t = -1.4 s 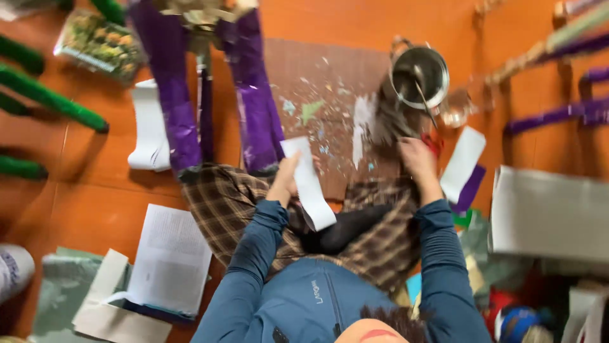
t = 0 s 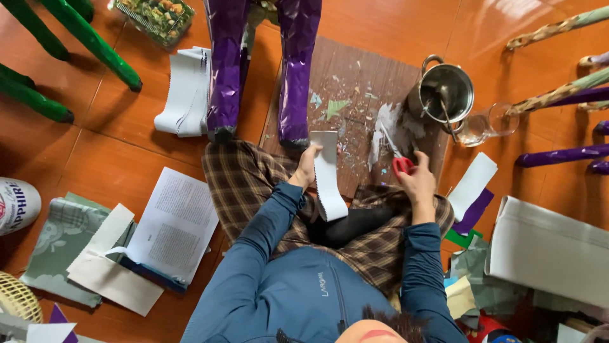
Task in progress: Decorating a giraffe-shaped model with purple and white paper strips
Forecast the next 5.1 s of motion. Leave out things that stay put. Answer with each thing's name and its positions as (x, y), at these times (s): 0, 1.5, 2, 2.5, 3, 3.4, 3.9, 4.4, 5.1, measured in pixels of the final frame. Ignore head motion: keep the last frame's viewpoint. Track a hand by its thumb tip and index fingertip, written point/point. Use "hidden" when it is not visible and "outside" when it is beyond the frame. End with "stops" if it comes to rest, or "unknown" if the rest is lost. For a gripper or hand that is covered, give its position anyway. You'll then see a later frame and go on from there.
red-handled scissors: (398, 158) (370, 207) (393, 169) (392, 159) (367, 188) (330, 212) (363, 210) (379, 208) (390, 158)
purple and white paper strip: (326, 176) (344, 173) (353, 169) (354, 164) (342, 169) (332, 164) (325, 161) (321, 174) (323, 165)
left hand: (334, 141)/(335, 138) (338, 176)/(350, 156) (353, 173)/(359, 146) (353, 170)/(358, 149) (329, 153)/(342, 168) (341, 155)/(343, 147) (333, 148)/(330, 139) (320, 175)/(323, 152) (332, 151)/(329, 139)
right hand: (401, 174)/(415, 154) (395, 214)/(357, 207) (361, 179)/(383, 160) (364, 167)/(381, 152) (347, 191)/(356, 183) (330, 215)/(325, 207) (366, 226)/(347, 205) (409, 213)/(361, 211) (384, 162)/(390, 160)

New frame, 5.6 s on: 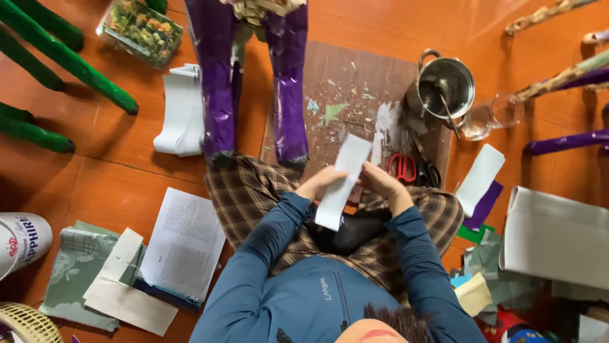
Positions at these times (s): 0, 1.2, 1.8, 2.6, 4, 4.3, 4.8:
wooden glue brush: hidden (426, 105) hidden hidden (349, 126) (347, 177) (353, 193)
purple and white paper strip: (343, 181) (373, 171) (368, 166) (369, 168) (337, 143) stops
left hand: (352, 173)/(351, 173) (346, 188)/(353, 180) (342, 184)/(345, 169) (341, 177)/(343, 167) (332, 166)/(325, 162) (328, 161)/(324, 159) (327, 157)/(323, 157)
right hand: (362, 165)/(356, 159) (401, 139)/(398, 142) (434, 131)/(439, 124) (448, 112)/(451, 107) (364, 155)/(357, 139) (365, 206)/(359, 194) (370, 224)/(364, 211)

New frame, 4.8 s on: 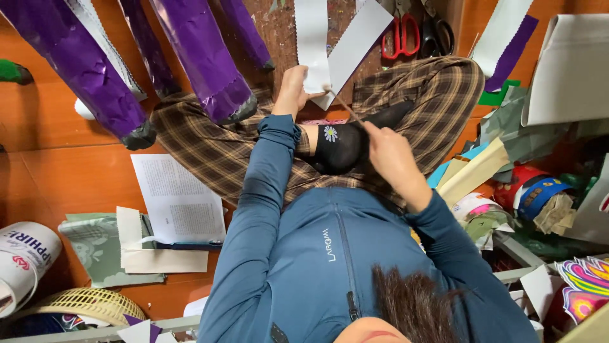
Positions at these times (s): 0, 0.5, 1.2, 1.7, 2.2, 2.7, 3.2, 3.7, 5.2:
wooden glue brush: (346, 108) (326, 10) (342, 23) (372, 2) outside outside stops
purple-papered woven giraffe model: (133, 48) (133, 48) (133, 48) (133, 48) (133, 48) (133, 48) (133, 48) (133, 48) outside
purple and white paper strip: (312, 43) (315, 39) (313, 43) (316, 44) (315, 36) (313, 50) (321, 43) (282, 54) outside
left hand: (307, 64)/(303, 65) (313, 69)/(308, 68) (314, 72)/(308, 72) (310, 75)/(316, 74) (313, 68)/(309, 65) (313, 86)/(312, 77) (311, 77)/(316, 80) (201, 154)/(200, 151) outside
right hand: (373, 140)/(363, 126) (346, 56)/(338, 32) (364, 66)/(353, 47) outside (345, 83)/(332, 80) (331, 92)/(325, 95) (326, 84)/(326, 44) (317, 45)/(318, 42) outside

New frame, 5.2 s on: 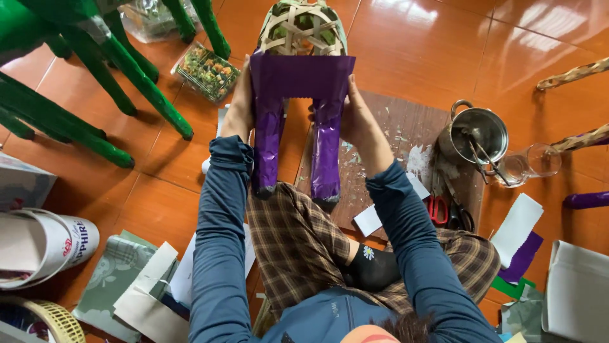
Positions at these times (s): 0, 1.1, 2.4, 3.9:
wooden glue brush: (476, 158) (476, 158) (481, 136) (389, 224)
purple and white paper strip: (373, 217) (373, 217) (388, 188) (363, 180)
left hand: (245, 61)/(274, 64) (256, 152)/(287, 156) (367, 203)/(366, 197) (359, 193)/(356, 196)
right hand: (354, 75)/(322, 89) (371, 97)/(369, 76) (489, 164)/(485, 158) (408, 250)/(402, 243)

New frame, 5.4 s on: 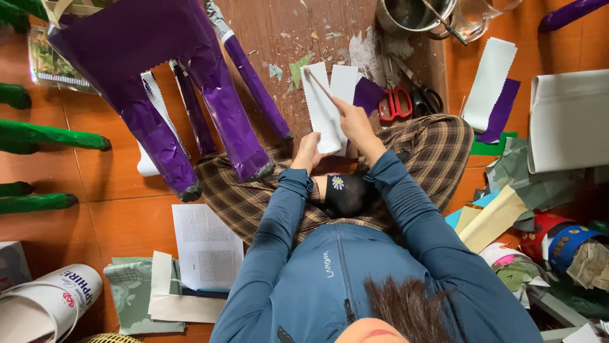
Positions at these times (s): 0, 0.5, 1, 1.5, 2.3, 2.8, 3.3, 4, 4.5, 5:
wooden glue brush: (322, 87) (414, 9) stops
purple-papered woven giraffe model: (138, 48) (138, 48) (138, 48) (138, 48) (138, 48) (138, 48) (138, 48) (132, 20) (136, 13) (139, 22)
purple and white paper strip: (322, 107) (322, 111) (326, 110) (327, 113) (235, 111) outside outside outside outside outside
left hand: (319, 131)/(318, 131) (323, 131)/(319, 129) (323, 132)/(315, 132) (330, 144)/(319, 129) (161, 169)/(160, 172) (26, 25)/outside (29, 28)/outside (52, 32)/(46, 1) (80, 40)/(66, 1) (45, 35)/(44, 3)
right hand: (342, 112)/(331, 97) (426, 39)/(421, 30) (335, 153)/(328, 151) (336, 145)/(337, 142) (301, 65)/(299, 65) outside outside outside outside outside

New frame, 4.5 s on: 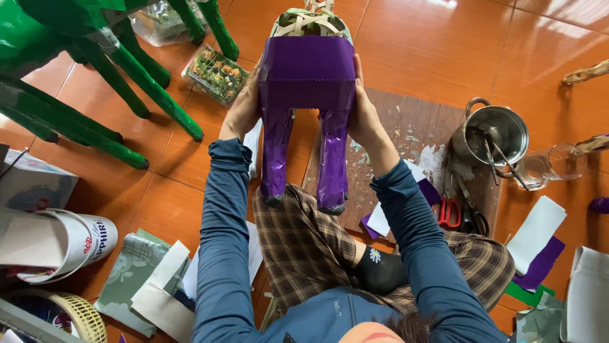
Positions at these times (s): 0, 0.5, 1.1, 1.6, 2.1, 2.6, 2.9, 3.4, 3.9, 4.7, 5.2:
wooden glue brush: (491, 157) (491, 157) (491, 157) (492, 155) (492, 152) (473, 155) (451, 170) (385, 169) (384, 225) (381, 162) (399, 167)
purple-papered woven giraffe model: (307, 84) (302, 88) (294, 82) stops
purple and white paper strip: (307, 59) (303, 62) hidden hidden (295, 61) (295, 61) (295, 61) hidden hidden hidden hidden
purple and white paper strip: (381, 219) (381, 219) (386, 202) (398, 190) (395, 192) (387, 182) (375, 179) (372, 180) (369, 180) (372, 180) (378, 175)
left hand: (266, 83)/(272, 60) (255, 73)/(259, 55) (313, 172)/(312, 167) (371, 220)/(365, 208) (367, 208)/(367, 202) (366, 203)/(364, 200) (362, 199)/(358, 196) (361, 202)/(356, 197) (357, 196)/(352, 197) (360, 198)/(354, 199) (355, 211)/(362, 200)
right hand: (356, 78)/(352, 55) (347, 90)/(349, 63) (388, 217)/(385, 211) (392, 207)/(393, 202) (492, 164)/(491, 166) (479, 190)/(472, 182) (450, 196)/(443, 187) (400, 196)/(395, 182) (400, 254)/(395, 250) (390, 193)/(383, 174) (404, 193)/(394, 178)

